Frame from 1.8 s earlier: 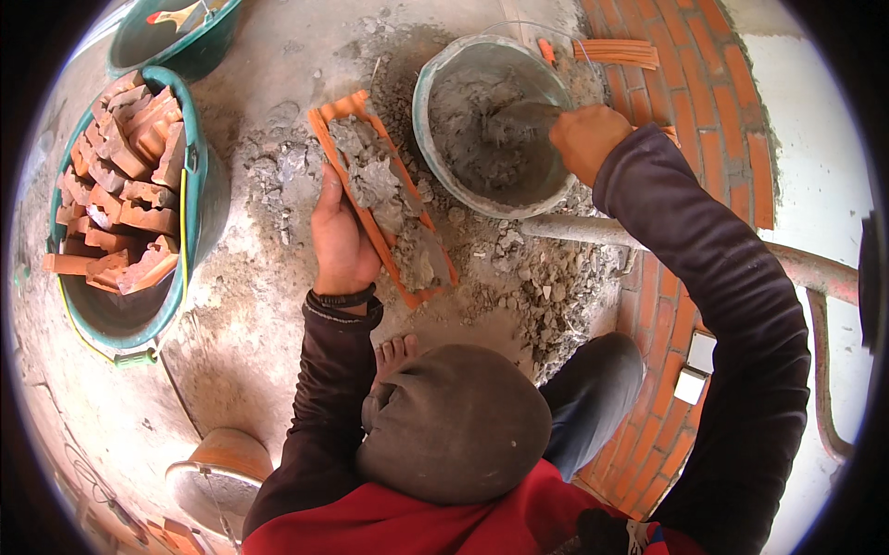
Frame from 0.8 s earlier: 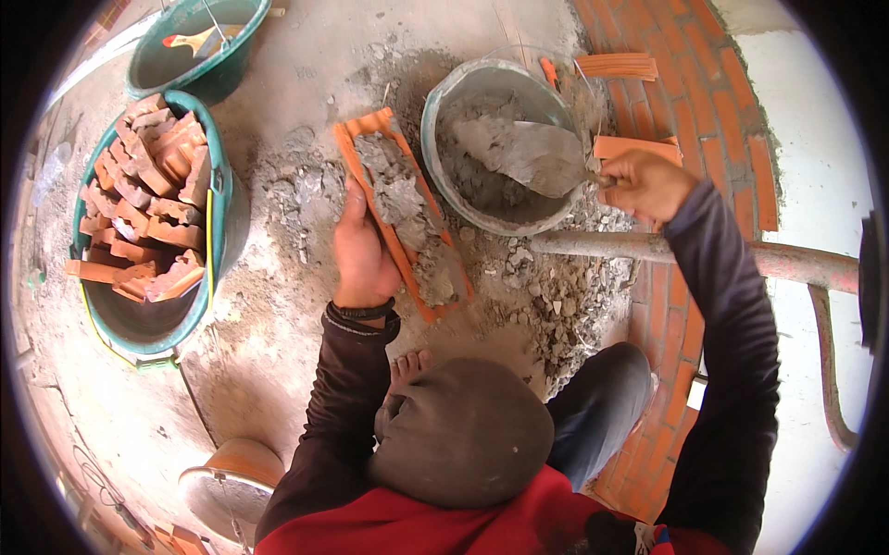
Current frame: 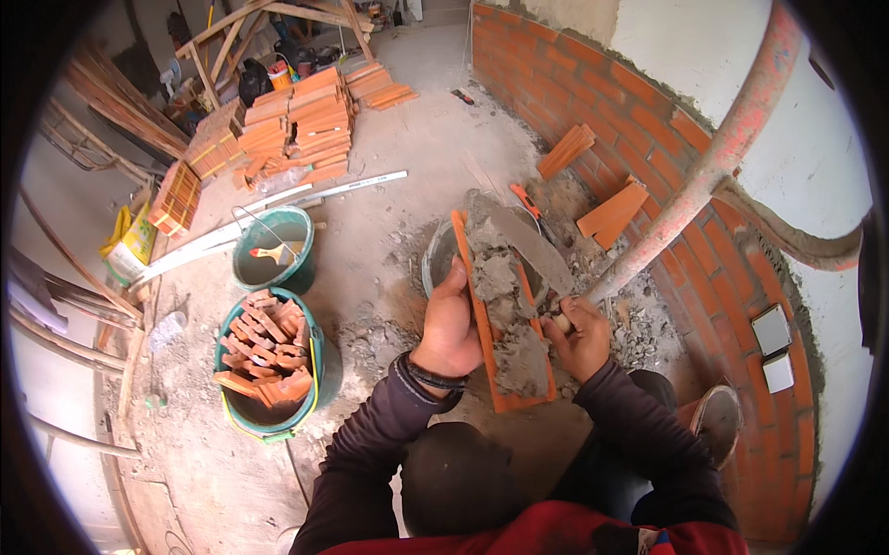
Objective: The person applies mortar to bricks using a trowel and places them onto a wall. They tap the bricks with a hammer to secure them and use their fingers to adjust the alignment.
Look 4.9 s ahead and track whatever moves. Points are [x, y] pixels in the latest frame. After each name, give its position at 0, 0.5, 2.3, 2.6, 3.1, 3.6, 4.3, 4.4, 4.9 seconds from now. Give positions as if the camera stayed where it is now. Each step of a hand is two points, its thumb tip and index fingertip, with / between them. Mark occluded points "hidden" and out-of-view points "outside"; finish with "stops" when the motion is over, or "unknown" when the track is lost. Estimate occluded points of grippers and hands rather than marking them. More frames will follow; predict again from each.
orange brick tile with mortar: [506, 308] [500, 301] [500, 333] [499, 336] [494, 327] [482, 319] [429, 310] [428, 318] [425, 325]
steel trowel with wooden handle: [539, 257] [599, 274] [565, 265] [565, 287] [585, 295] [591, 336] [586, 272] [565, 270] [524, 296]
left hand: [458, 258]/[498, 250] [455, 245]/[498, 232] [470, 277]/[507, 264] [463, 279]/[502, 269] [446, 277]/[489, 270] [429, 270]/[467, 258] [383, 272]/[413, 252] [375, 279]/[405, 254] [376, 293]/[411, 265]
right hand: [551, 322]/[559, 306] [604, 337]/[610, 330] [585, 336]/[588, 316] [591, 346]/[597, 335] [653, 340]/[647, 318] [667, 375]/[660, 353] [612, 337]/[614, 325] [592, 328]/[594, 321] [541, 319]/[543, 309]

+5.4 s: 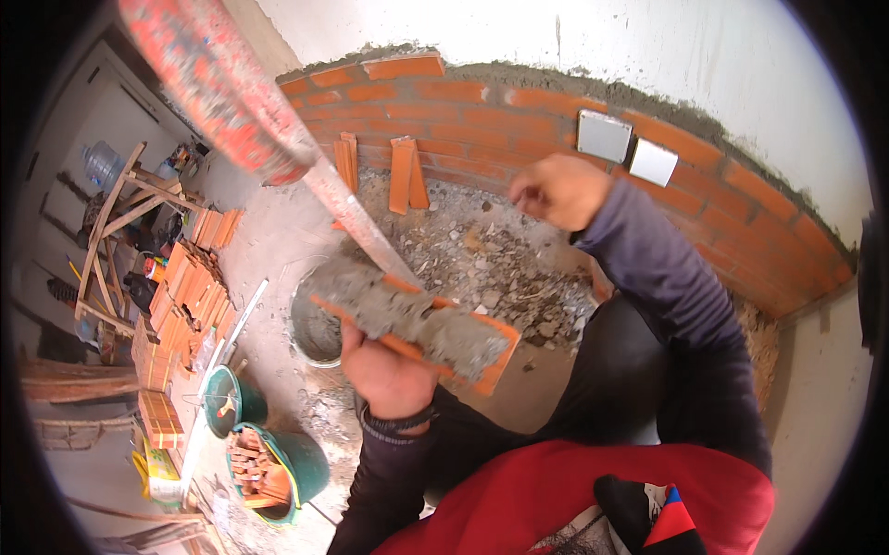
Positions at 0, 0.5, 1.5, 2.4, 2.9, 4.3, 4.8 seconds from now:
orange brick tile with mortar: [413, 322] [537, 134] [501, 65] [496, 59] stops
left hand: [350, 312]/[372, 278] [465, 149]/[478, 129] [460, 76]/[470, 79] [470, 60]/[471, 79] [490, 52]/[470, 78] [483, 71]/[456, 77] [414, 217]/[396, 229]
right hand: [525, 207]/[518, 198] [635, 111]/[629, 100] [565, 82]/[614, 55] [563, 71]/[613, 50] [563, 66]/[610, 49] [563, 75]/[574, 77] [539, 136]/[538, 132]

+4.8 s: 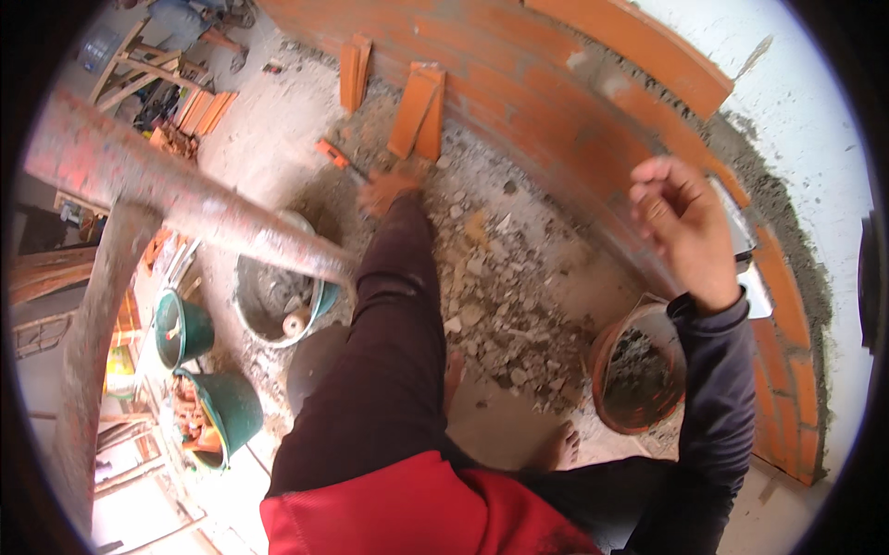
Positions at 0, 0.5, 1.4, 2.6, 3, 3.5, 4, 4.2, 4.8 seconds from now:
orange brick tile with mortar: [636, 42] [636, 42] [636, 42] [617, 34] stops
claw hammer with orange and black handle: [350, 168] [335, 176] hidden [790, 231] [758, 133] [769, 72] [747, 71] [744, 72] [816, 133]
left hand: [408, 168]/[382, 176] [365, 184]/[354, 190] unknown
right hand: [638, 194]/[637, 183] [611, 236]/[613, 223] unknown

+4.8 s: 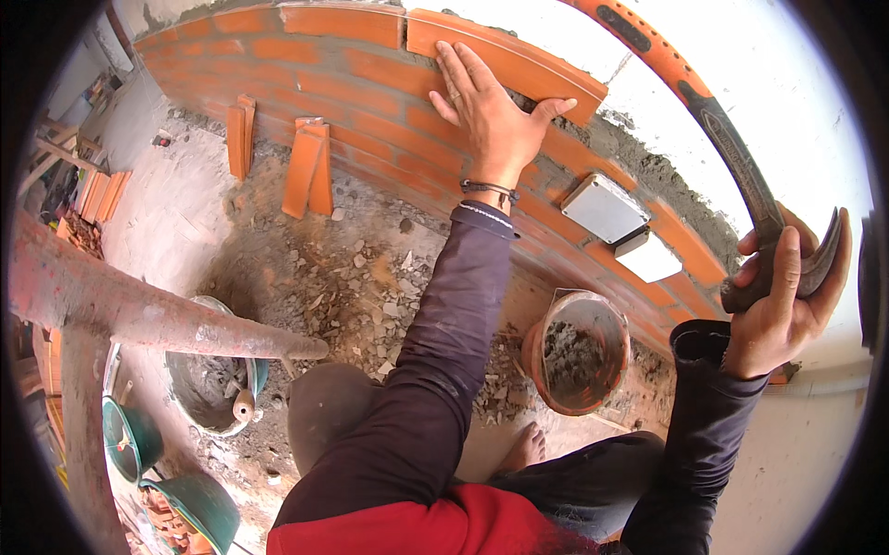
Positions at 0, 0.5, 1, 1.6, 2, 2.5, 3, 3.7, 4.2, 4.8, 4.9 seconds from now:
claw hammer with orange and black handle: [703, 108] [694, 132] [710, 94] [638, 47] [600, 59] [594, 56] [615, 60] [616, 62] [726, 162] [715, 192] [713, 193]
left hand: [574, 111]/[458, 48] [574, 110]/[493, 35] [570, 107]/[506, 38] [572, 106]/[521, 48] [575, 106]/[518, 47] [572, 105]/[517, 45] [571, 105]/[515, 44] [572, 108]/[512, 45] [563, 97]/[525, 46] [555, 84]/[524, 44] [553, 82]/[527, 47]
right hand: [790, 232]/[826, 203] [789, 238]/[825, 205] [802, 219]/[831, 187] [743, 117]/[779, 72] [717, 116]/[746, 63] [705, 106]/[733, 53] [709, 120]/[737, 63] [713, 115]/[755, 61] [805, 292]/[842, 266] [788, 302]/[824, 274] [784, 300]/[820, 270]

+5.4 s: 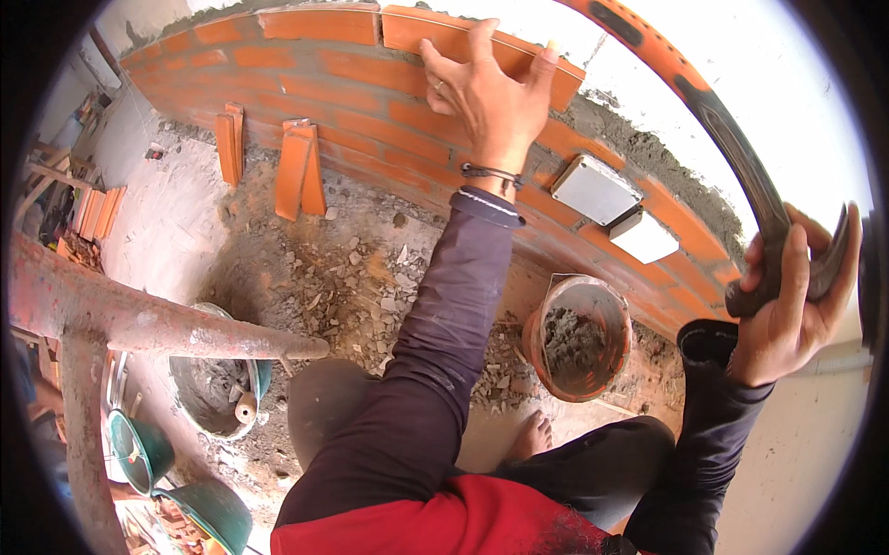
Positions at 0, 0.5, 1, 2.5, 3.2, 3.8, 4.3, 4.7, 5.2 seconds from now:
claw hammer with orange and black handle: [703, 105] [589, 45] [600, 35] [587, 35] [598, 51] [612, 58] [619, 127] [655, 111] [685, 115]
left hand: [553, 56]/[490, 26] [548, 62]/[504, 41] [477, 28]/[407, 26] [465, 46]/[409, 33] [467, 33]/[411, 18] [503, 43]/[409, 23] [542, 88]/[437, 45] [546, 69]/[434, 29] [543, 68]/[454, 19]
right hand: [800, 230]/[839, 199] [703, 107]/[733, 55] [718, 116]/[759, 68] [707, 104]/[736, 58] [717, 126]/[708, 96] [743, 155]/[731, 125] [747, 228]/[788, 177] [772, 223]/[790, 181] [789, 233]/[783, 205]

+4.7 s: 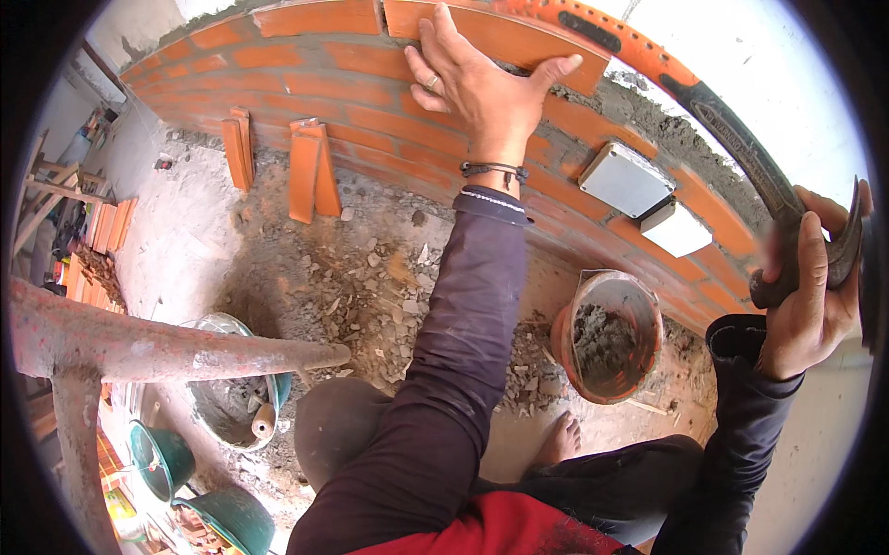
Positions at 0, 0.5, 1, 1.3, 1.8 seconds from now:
claw hammer with orange and black handle: [690, 92] [721, 96] [728, 204] [525, 295] [400, 340]
left hand: [564, 50]/[438, 12] [561, 49]/outside [521, 35]/[499, 13] outside outside
right hand: [817, 219]/[831, 172] [832, 229]/[824, 197] [816, 302]/[833, 259] [589, 268]/[573, 229] [434, 283]/[427, 267]

